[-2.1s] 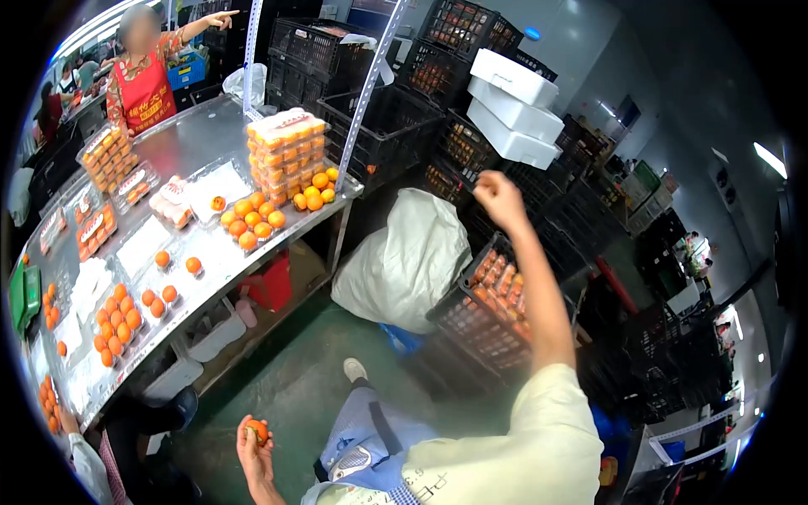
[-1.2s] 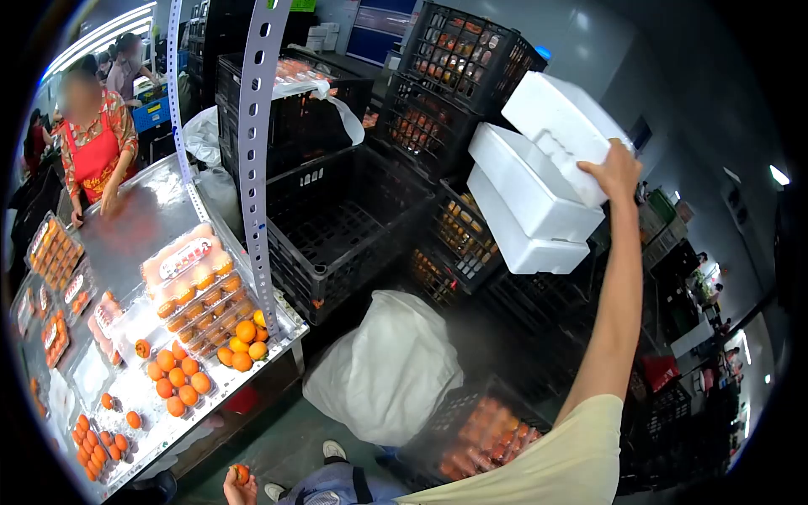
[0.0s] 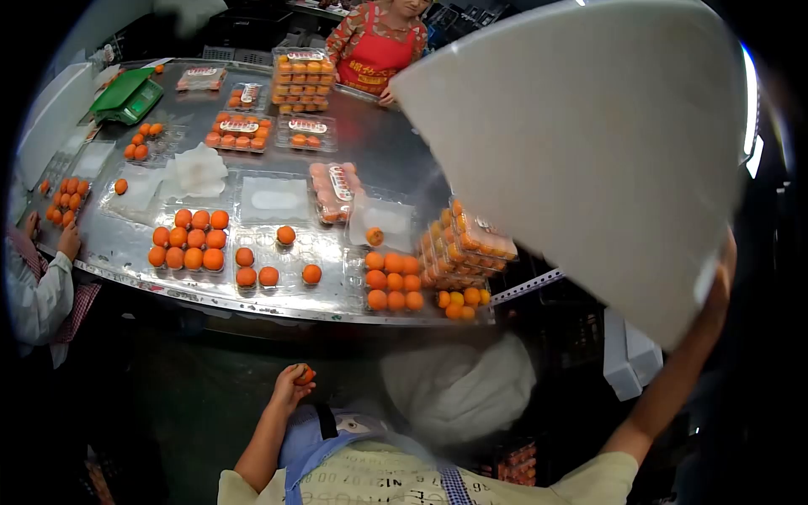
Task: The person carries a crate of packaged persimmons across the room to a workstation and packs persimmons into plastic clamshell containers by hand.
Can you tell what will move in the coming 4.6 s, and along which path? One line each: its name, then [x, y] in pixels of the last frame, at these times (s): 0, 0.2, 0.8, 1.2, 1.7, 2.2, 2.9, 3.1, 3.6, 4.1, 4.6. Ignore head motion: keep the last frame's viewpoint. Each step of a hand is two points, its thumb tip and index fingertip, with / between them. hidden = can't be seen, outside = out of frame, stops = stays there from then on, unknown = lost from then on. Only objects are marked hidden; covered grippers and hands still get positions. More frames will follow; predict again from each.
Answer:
white foam box: [587, 158] [498, 87] [434, 145] [434, 171] stops
orange persimmon: [304, 375] [281, 381] [250, 384] [228, 328] [345, 253] [375, 247] [425, 147] stops
left hand: [301, 365]/[304, 366] [277, 367]/[282, 368] [253, 371]/[254, 362] [251, 306]/[244, 302] [395, 183]/[397, 186] [392, 180]/[404, 185] [294, 262]/[294, 259] [285, 264]/[285, 261] [229, 281]/[228, 280] [234, 276]/[232, 274] [227, 270]/[225, 265]
right hand: [713, 266]/[704, 204] [555, 142]/[566, 114] [461, 177]/[463, 160] [464, 211]/[462, 200] [427, 191]/[415, 163] [419, 192]/[411, 177] [442, 165]/[437, 146] [437, 177]/[434, 159] [344, 262]/[345, 252] [322, 265]/[325, 262] [285, 234]/[282, 216]

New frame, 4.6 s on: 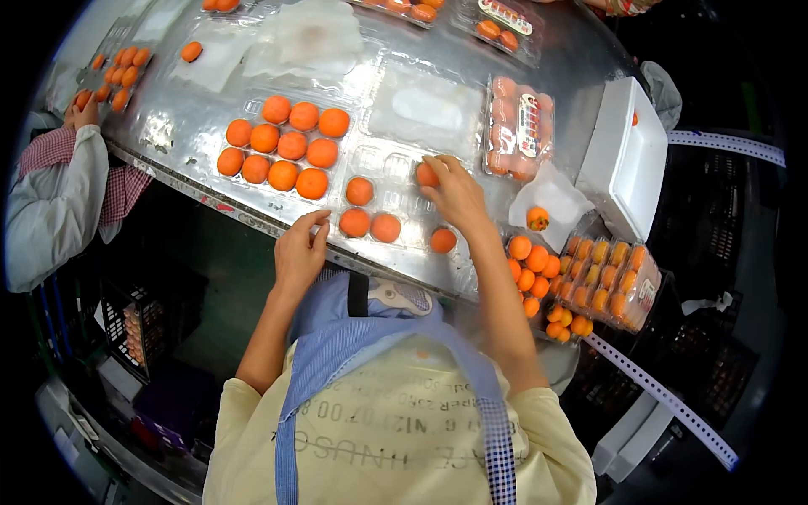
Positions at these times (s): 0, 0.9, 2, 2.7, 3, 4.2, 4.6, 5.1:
orange persimmon: [428, 174] [429, 204] [417, 214] [637, 143] stops
orange persimmon: [385, 227] [385, 227] [385, 227] [385, 227] [385, 227] [408, 234] [594, 187] hidden
left hand: [327, 227]/[326, 213] [440, 237]/[430, 189] [441, 252]/[434, 210] [367, 226]/[358, 200] [326, 227]/[319, 207] [415, 258]/[410, 220] [379, 246]/[364, 207] [327, 230]/[321, 210]
right hand: [430, 187]/[434, 158] [453, 220]/[436, 200] [456, 235]/[454, 212] [658, 188]/[633, 169] [401, 232]/[403, 205] [421, 244]/[419, 218] [610, 191]/[601, 182] [378, 237]/[377, 207]

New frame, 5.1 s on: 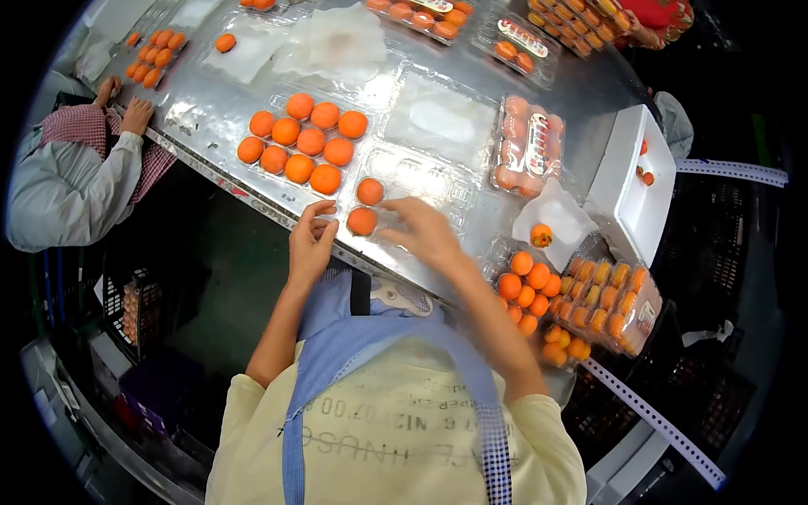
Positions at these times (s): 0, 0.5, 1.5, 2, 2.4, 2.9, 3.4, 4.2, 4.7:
orange persimmon: [362, 221] [392, 213] [653, 196] stops
orange persimmon: [370, 191] [370, 191] [380, 199] [386, 204] [356, 249] [372, 255] [383, 236] [393, 197] [422, 219]
orange persimmon: [459, 249] [459, 249] [459, 249] hidden hidden hidden hidden [461, 283] [448, 231]
clear plastic clamshell with label: [423, 162] [423, 162] [431, 211] [434, 200] [429, 199] [429, 201] [430, 203] [440, 204] [440, 204]
left hand: [335, 224]/[332, 204] [344, 221]/[343, 204] [391, 204]/[393, 191] [396, 212]/[395, 194] [372, 244]/[368, 245] [404, 257]/[407, 269] [412, 232]/[419, 246] [411, 186]/[422, 194] [467, 242]/[471, 222]
right hand: [384, 234]/[386, 206] [401, 213]/[396, 208] [490, 290]/[484, 287] [452, 258]/[457, 236] [463, 253]/[467, 237] [473, 239]/[473, 225] [467, 245]/[471, 220] [470, 276]/[457, 268] [470, 249]/[456, 238]

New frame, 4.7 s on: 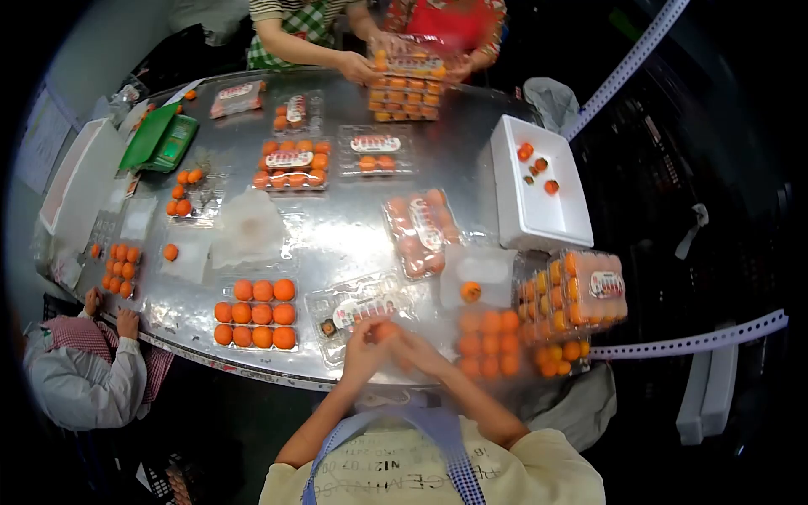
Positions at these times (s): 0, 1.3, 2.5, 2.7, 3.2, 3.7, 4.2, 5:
orange persimmon: [377, 332] [534, 164] stops
orange persimmon: [390, 333] [546, 200] stops
clear plastic clamshell with label: [366, 318] [365, 321] [388, 337] [386, 339] [375, 334] [366, 338] [380, 330] [384, 330]
green persimmon calyx: [328, 327] [328, 327] [328, 327] [328, 327] [328, 327] [328, 327] [340, 341] [364, 367]
left hand: [391, 336]/[387, 320] [334, 346]/[304, 328] [339, 371]/[341, 345] [334, 358]/[328, 337] [304, 320]/[309, 313] [315, 319]/[317, 315] [321, 323]/[325, 318] [343, 329]/[340, 318]
right hand: [391, 341]/[383, 337] [400, 333]/[419, 310] [422, 323]/[427, 335] [431, 319]/[434, 317] [427, 337]/[439, 319] [393, 327]/[390, 319] [366, 366]/[368, 366] [364, 372]/[362, 366]

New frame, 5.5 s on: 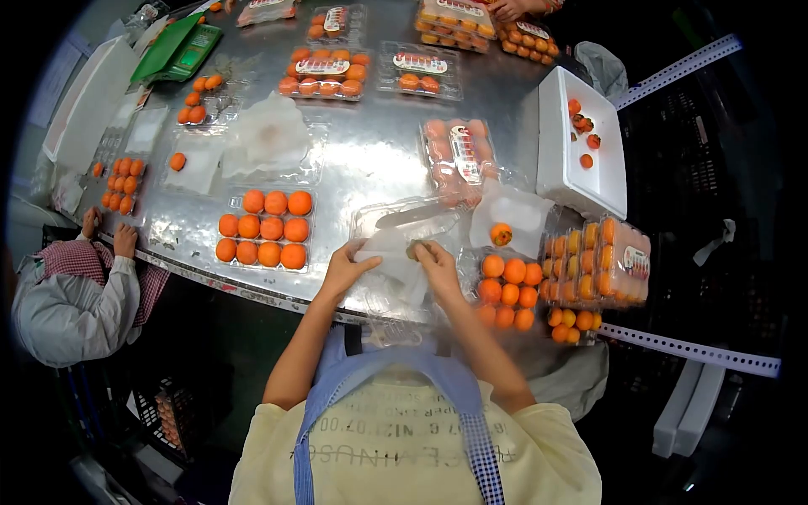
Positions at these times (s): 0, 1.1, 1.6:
clear plastic clamshell with label: [404, 252] [405, 234] [476, 309]
green persimmon calyx: [414, 250] hidden [630, 214]
left hand: [381, 259]/[372, 243] [343, 231]/[342, 226] [422, 271]/[442, 245]
right hand: [417, 248]/[411, 248] [618, 153]/[598, 153] [564, 316]/[524, 296]

